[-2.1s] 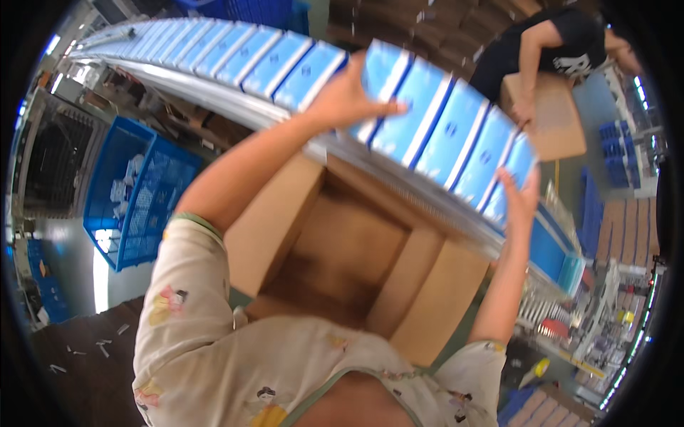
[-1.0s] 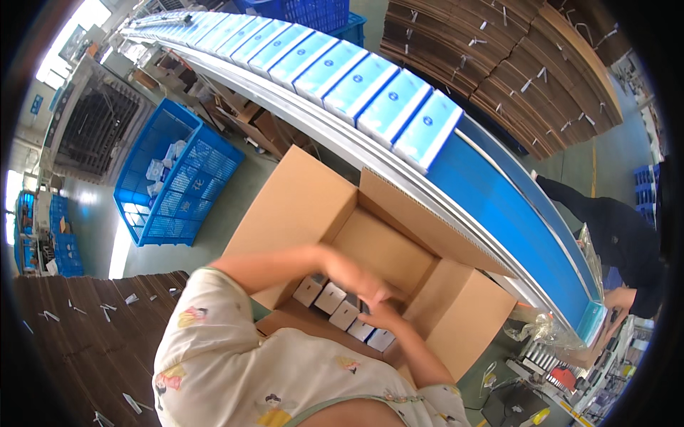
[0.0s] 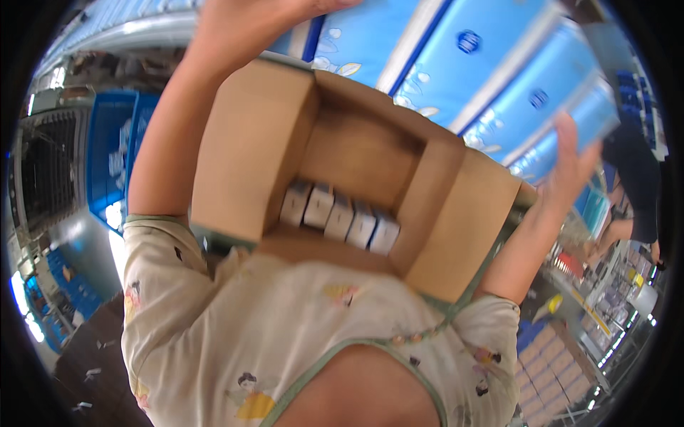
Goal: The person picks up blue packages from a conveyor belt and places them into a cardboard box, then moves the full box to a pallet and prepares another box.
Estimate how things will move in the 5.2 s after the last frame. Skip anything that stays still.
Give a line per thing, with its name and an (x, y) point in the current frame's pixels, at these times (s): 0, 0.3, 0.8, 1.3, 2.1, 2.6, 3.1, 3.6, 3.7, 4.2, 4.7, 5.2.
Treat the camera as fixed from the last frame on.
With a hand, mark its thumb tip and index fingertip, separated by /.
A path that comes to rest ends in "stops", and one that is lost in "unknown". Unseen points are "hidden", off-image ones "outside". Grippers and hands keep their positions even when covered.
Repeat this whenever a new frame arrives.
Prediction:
row of five blue tissue packages: (468, 59) (379, 204) (347, 205) (351, 192) stops
row of five blue tissue packages: hidden hidden hidden outside (424, 6) (383, 180) (357, 171) (363, 159) stops
row of five blue tissue packages: hidden hidden hidden (83, 20) (83, 20) (114, 3) outside outside outside (403, 0) (417, 169) (377, 143)
left hand: (338, 21)/outside (339, 187)/(298, 136) (342, 181)/(335, 179) outside outside (340, 169)/(297, 116) (370, 150)/(362, 145) outside outside outside (333, 157)/(269, 70) (338, 136)/(349, 113)
right hand: (544, 104)/(562, 94) (428, 214)/(451, 195) (362, 182)/(363, 178) (384, 186)/(381, 180) (496, 47)/(502, 48) (425, 200)/(455, 184) (375, 150)/(369, 152) (403, 174)/(398, 169) (410, 180)/(405, 175) (471, 38)/(480, 44) (487, 211)/(527, 183) (393, 166)/(403, 141)

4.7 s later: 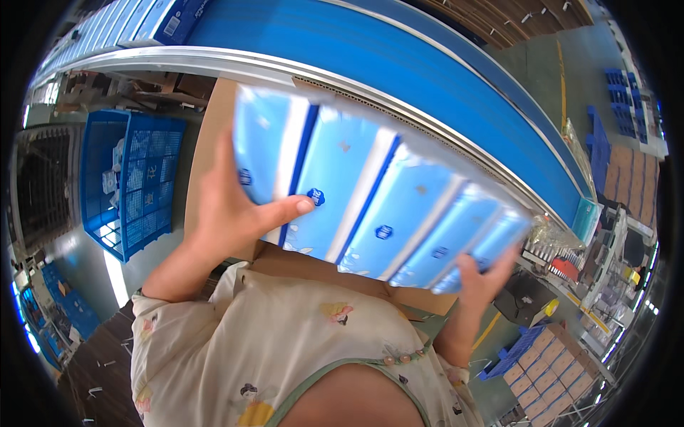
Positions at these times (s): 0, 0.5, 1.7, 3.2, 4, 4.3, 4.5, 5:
row of five blue tissue packages: (387, 213) (362, 168) (357, 150) stops
row of five blue tissue packages: (128, 21) (128, 21) (228, 7) (332, 251) (327, 256) stops
row of five blue tissue packages: hidden hidden (91, 33) (91, 33) (219, 9) outside outside (341, 221)
row of five blue tissue packages: hidden hidden hidden hidden (86, 33) (86, 33) (86, 33) (102, 25)
left hand: (311, 197)/(251, 110) (325, 161)/(335, 138) outside/(151, 4) (287, 188)/(292, 173) outside outside (237, 14)/outside (323, 175)/(306, 177)
right hand: (463, 242)/(508, 212) (378, 190)/(389, 165) (387, 212)/(387, 191) (354, 247)/(358, 237) (401, 107)/(405, 93) (388, 26)/(414, 32) (454, 89)/(504, 79) (377, 199)/(391, 199)

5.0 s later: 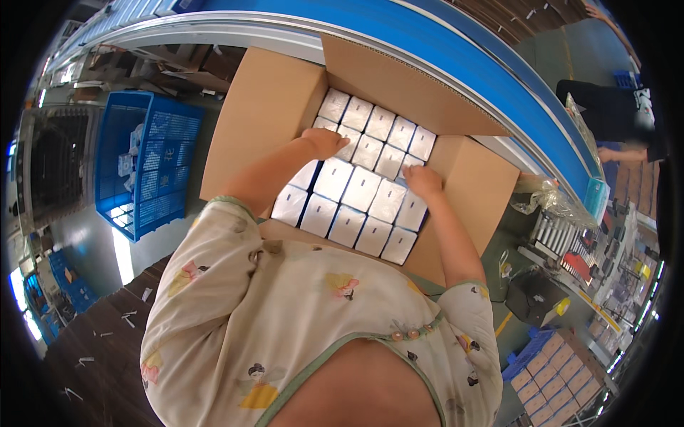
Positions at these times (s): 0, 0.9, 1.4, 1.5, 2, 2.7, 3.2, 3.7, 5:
row of five blue tissue packages: outside outside outside outside (411, 28) (371, 155) (368, 161) stops
row of five blue tissue packages: hidden hidden (134, 7) (134, 7) (134, 7) (134, 7) (134, 7) outside (380, 152)
left hand: (346, 146)/(329, 149) outside outside outside (312, 16)/outside (358, 118)/(341, 126) (246, 19)/(245, 7) outside (332, 137)/(294, 77)
right hand: (395, 172)/(407, 175) (424, 170)/(420, 180) (437, 68)/(439, 62) (438, 37)/(453, 33) (493, 97)/(536, 90) (415, 138)/(419, 143) (386, 155)/(392, 143) (396, 154)/(402, 139) (430, 178)/(466, 166)

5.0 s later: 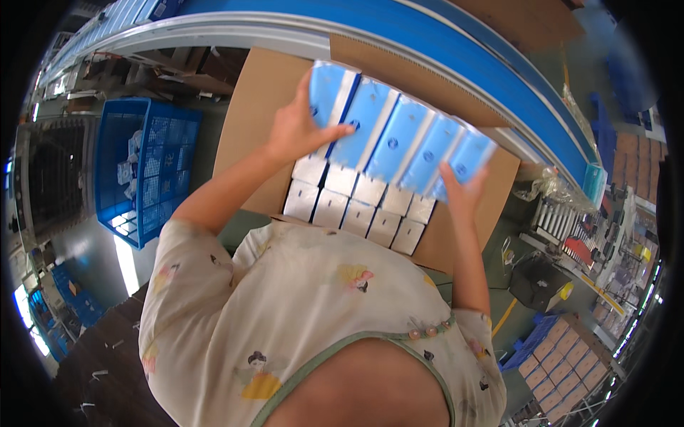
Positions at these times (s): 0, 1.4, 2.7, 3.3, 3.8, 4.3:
brown cardboard box: (366, 160) (366, 160) (375, 155) (376, 164) (413, 207) (365, 189)
row of five blue tissue packages: (395, 141) (409, 114) hidden hidden hidden hidden
left hand: (349, 128)/(308, 71) (391, 80)/(390, 44) (355, 205)/(354, 176) (316, 172)/(305, 169) (381, 161)/(366, 145) (337, 126)/(328, 124)
right hand: (442, 164)/(474, 152) (414, 256)/(413, 245) (384, 189)/(401, 170) (368, 188)/(386, 169) (423, 211)/(427, 192) (425, 217)/(419, 215)

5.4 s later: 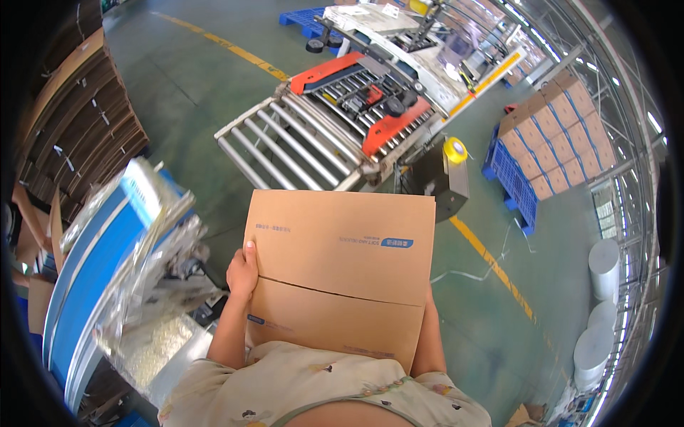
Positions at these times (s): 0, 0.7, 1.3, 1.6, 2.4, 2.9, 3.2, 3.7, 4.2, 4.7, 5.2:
brown cardboard box: (340, 275) (298, 119) (307, 97) (327, 86) (265, 97) (265, 97) (265, 97) (265, 97) (265, 97) (432, 55) (437, 54)
left hand: (249, 242)/(250, 256) (235, 147)/(227, 163) (266, 121)/(246, 118) (291, 100)/(269, 98) (419, 216)/(413, 217) (431, 216)/(422, 216) (499, 185)/(494, 185) (467, 207)/(464, 207) (486, 113)/(481, 112) (444, 71)/(436, 74) (454, 83)/(449, 81)
right hand: (421, 266)/(404, 265) (340, 89)/(327, 101) (331, 101)/(325, 83) (335, 94)/(334, 83) (456, 311)/(449, 312) (514, 255)/(512, 256) (507, 293)/(506, 297) (527, 184)/(526, 186) (515, 151)/(514, 153) (488, 110)/(487, 111) (452, 56)/(446, 54)

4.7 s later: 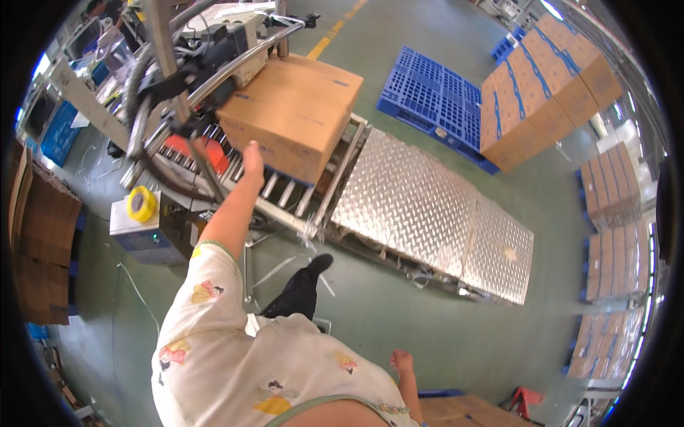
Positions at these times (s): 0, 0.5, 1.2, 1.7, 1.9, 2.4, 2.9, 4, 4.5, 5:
brown cardboard box: (294, 112) (333, 130) (422, 248) outside outside outside outside hidden hidden hidden
left hand: (254, 140)/(258, 142) (241, 171)/(248, 166) (362, 161)/(372, 168) (443, 388)/(439, 389) outside outside outside (216, 425)/(224, 426) (60, 324)/(62, 323) (65, 310)/(68, 313)
right hand: (394, 352)/(393, 351) (400, 175)/(405, 171) (464, 297)/(459, 291) outside outside outside outside unknown

